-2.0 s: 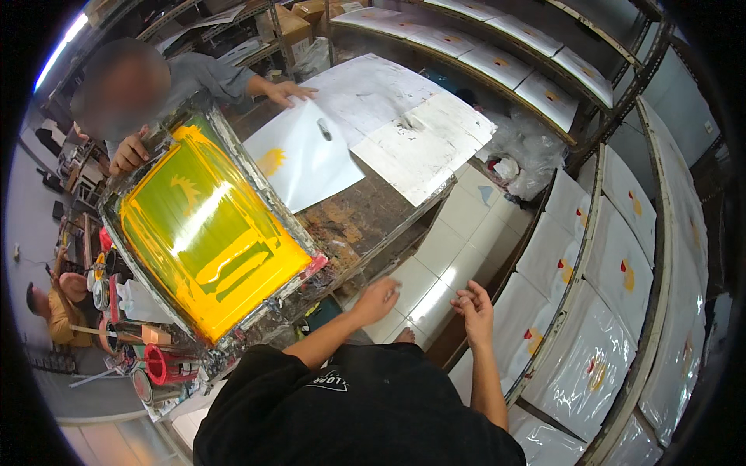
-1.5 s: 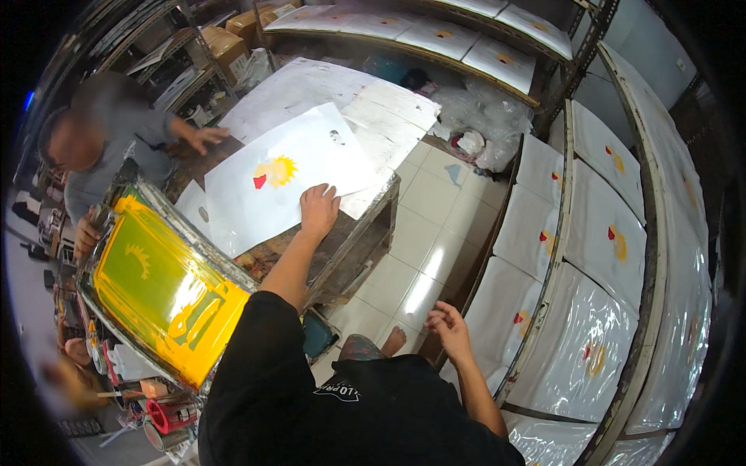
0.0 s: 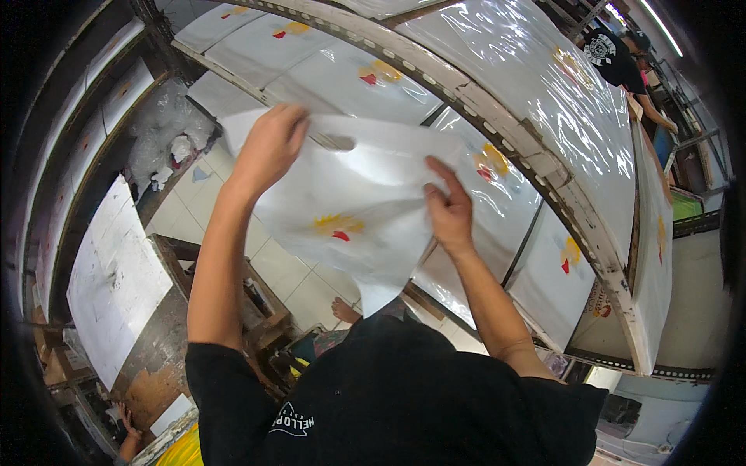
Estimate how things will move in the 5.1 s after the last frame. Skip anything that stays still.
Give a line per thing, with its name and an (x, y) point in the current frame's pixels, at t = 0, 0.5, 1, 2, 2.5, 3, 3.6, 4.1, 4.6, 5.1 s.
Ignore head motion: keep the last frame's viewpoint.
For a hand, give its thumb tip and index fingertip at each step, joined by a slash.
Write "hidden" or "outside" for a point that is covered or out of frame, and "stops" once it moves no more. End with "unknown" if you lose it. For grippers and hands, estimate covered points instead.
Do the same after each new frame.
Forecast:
white plastic bag with yellow and red print: (350, 204) (464, 209) (471, 195) (480, 205) stops
left hand: (302, 124)/(304, 115) (371, 171)/(369, 150) (399, 197)/(394, 171) (386, 362)/(382, 362) (419, 381)/(411, 376) (425, 381)/(417, 378) (425, 385)/(418, 383) (421, 379)/(415, 378) stops
right hand: (428, 187)/(428, 160) (540, 155)/(540, 146) (546, 168)/(544, 164) (422, 277)/(417, 270) (519, 215)/(522, 207) (512, 210)/(514, 193) (517, 207)/(518, 196) (513, 207)/(513, 197) (517, 205)/(518, 198) (513, 210)/(510, 199)

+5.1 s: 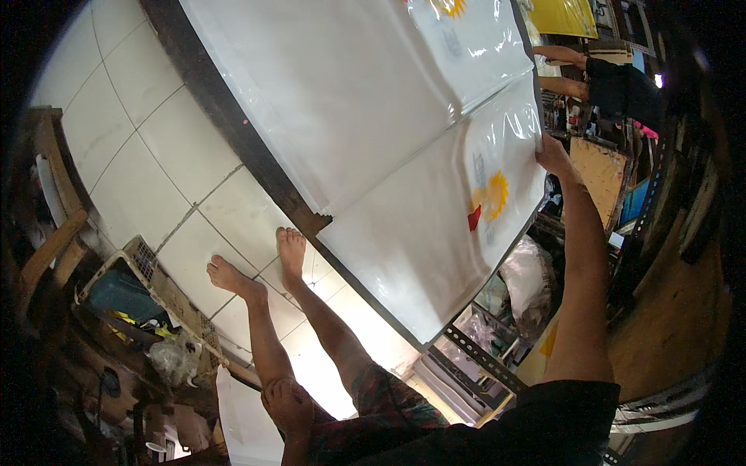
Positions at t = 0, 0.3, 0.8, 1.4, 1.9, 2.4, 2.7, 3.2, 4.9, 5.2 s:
bunch of white printed plastic bags: (441, 212) (440, 210) (445, 215) (427, 238) (360, 274) (301, 340) (237, 378) (209, 371) (240, 331) (227, 335)
thin stack of white printed plastic bags: hidden hidden hidden hidden (485, 273) (485, 273) (485, 273) (485, 273) (451, 205) (442, 213)
left hand: (300, 387)/(291, 380) (300, 388)/(292, 382) (297, 387)/(290, 382) (298, 383)/(293, 375) (468, 350)/(458, 329) (384, 464)/(385, 434) outside (264, 456)/(282, 436) (254, 405)/(260, 394) (261, 400)/(268, 394)
right hand: (532, 149)/(534, 132) (532, 149)/(538, 135) (548, 158)/(554, 153) (512, 239)/(529, 213) (450, 360)/(464, 324) outside/(397, 465) outside outside (540, 153)/(546, 156) (523, 190)/(528, 190)

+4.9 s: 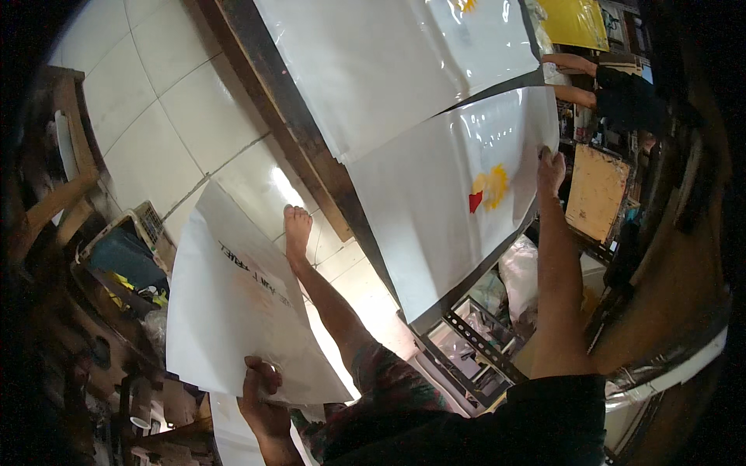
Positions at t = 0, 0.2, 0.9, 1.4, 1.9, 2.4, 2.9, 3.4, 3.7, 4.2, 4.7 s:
bunch of white printed plastic bags: (239, 303) (222, 317) (210, 385) (158, 361) (159, 273) (143, 240) (139, 248) (135, 238) (137, 243) (114, 237) (43, 273)
thin stack of white printed plastic bags: (455, 192) (446, 191) (239, 413) hidden hidden hidden hidden hidden hidden hidden hidden
stack of white printed plastic bags: (390, 58) (390, 58) (390, 58) (390, 58) (390, 58) (365, 2) (364, 8) (370, 11) outside outside outside
left hand: (248, 368)/(254, 358) (255, 362)/(263, 357) (234, 441)/(252, 419) (203, 398)/(204, 382) (168, 366)/(179, 352) (148, 343)/(163, 334) (143, 343)/(156, 333) (142, 338)/(151, 322) (139, 351)/(148, 333) (129, 341)/(138, 321) (112, 367)/(113, 344)
right hand: (543, 145)/(549, 150) (525, 171)/(530, 174) outside/(250, 453) (417, 78)/(415, 54) (513, 14)/(516, 10) (512, 12)/(517, 8) (511, 16)/(519, 11) (516, 18)/(524, 12) (514, 8)/(531, 9) (508, 12)/(523, 11) (475, 32)/outside

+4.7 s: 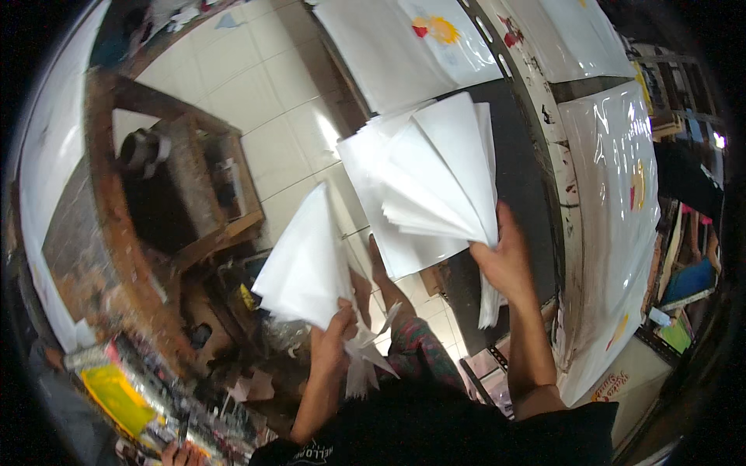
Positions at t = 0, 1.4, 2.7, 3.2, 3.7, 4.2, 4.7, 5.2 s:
bunch of white printed plastic bags: (309, 268) (262, 252) (274, 166) (281, 161) (277, 167) (279, 164) (275, 168) (272, 160)
stack of white printed plastic bags: (402, 47) (402, 47) (402, 47) (398, 48) (395, 46) (402, 49) (401, 51) (377, 32)
left hand: (347, 309)/(345, 302) (292, 259)/(306, 262) (263, 194)/(271, 195) (269, 195)/(277, 193) (268, 200)/(277, 198) (268, 198)/(276, 197) (265, 202)/(276, 201) (270, 196)/(273, 195)
right hand: (474, 238)/(482, 203) (312, 311)/(295, 272) (508, 40)/(515, 43) (510, 44)/(518, 38) (508, 39)/(515, 37) (517, 39)/(523, 30) (511, 41)/(520, 31) (491, 44)/(503, 39)

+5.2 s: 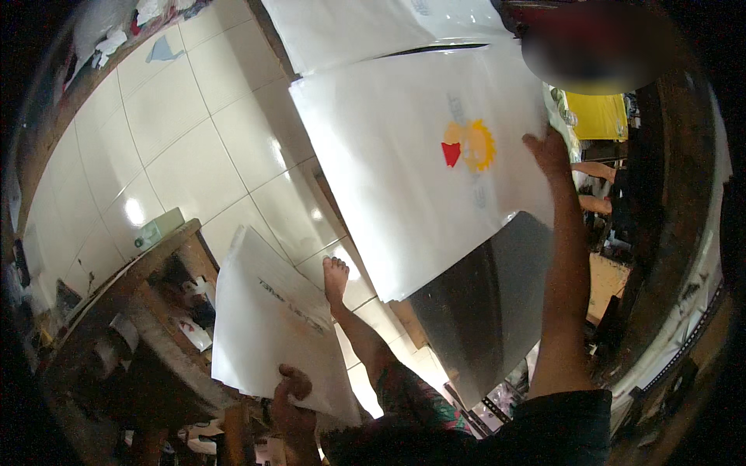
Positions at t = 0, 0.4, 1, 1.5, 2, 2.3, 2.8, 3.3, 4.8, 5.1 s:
bunch of white printed plastic bags: (274, 326) (257, 360) (212, 420) (171, 377) (121, 222) (159, 193) (201, 227) (184, 178) (169, 192) (159, 188)
stack of white printed plastic bags: (420, 163) (363, 218) (267, 321) hidden hidden hidden hidden hidden hidden hidden
stack of white printed plastic bags: (385, 26) (385, 26) (385, 26) (385, 26) (385, 26) (385, 26) (385, 26) (364, 27) (350, 5) outside
left hand: (296, 382)/(296, 376) (291, 391)/(297, 392) (265, 460)/(274, 407) (224, 374)/(243, 364) (143, 293)/(165, 292) (160, 272)/(179, 275) (189, 298)/(195, 284) (171, 258)/(182, 239) (167, 262)/(169, 260) (158, 253)/(168, 248)
right hand: (524, 138)/(534, 128) (454, 295)/(449, 262) (307, 465)/(268, 422) outside/(237, 432) outside (491, 3)/outside (491, 8)/(490, 9) (495, 14)/(502, 10) (490, 5)/(497, 6) outside

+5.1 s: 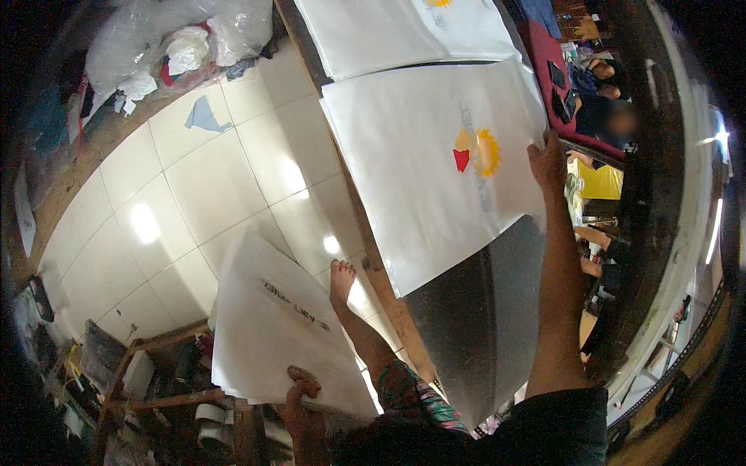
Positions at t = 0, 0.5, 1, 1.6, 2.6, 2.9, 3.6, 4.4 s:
bunch of white printed plastic bags: (280, 332) (280, 366) (249, 460) (166, 425) (183, 225) (189, 227) (202, 216) (200, 238)
stack of white printed plastic bags: (431, 163) (396, 210) (244, 340) hidden hidden hidden hidden hidden
stack of white printed plastic bags: (402, 33) (402, 33) (402, 33) (402, 33) (402, 33) (402, 33) (382, 15) (389, 16)
left hand: (304, 389)/(306, 381) (321, 403)/(324, 401) (303, 453)/(312, 426) (204, 413)/(240, 395) (154, 318)/(173, 331) (154, 308)/(166, 314) (165, 307)/(182, 301) (178, 321)/(194, 321)
right hand: (532, 147)/(545, 132) (474, 300)/(485, 251) outside/(330, 451) outside/(243, 456) outside (515, 21)/(518, 18) (500, 26)/(505, 28) (500, 31)/(507, 28)

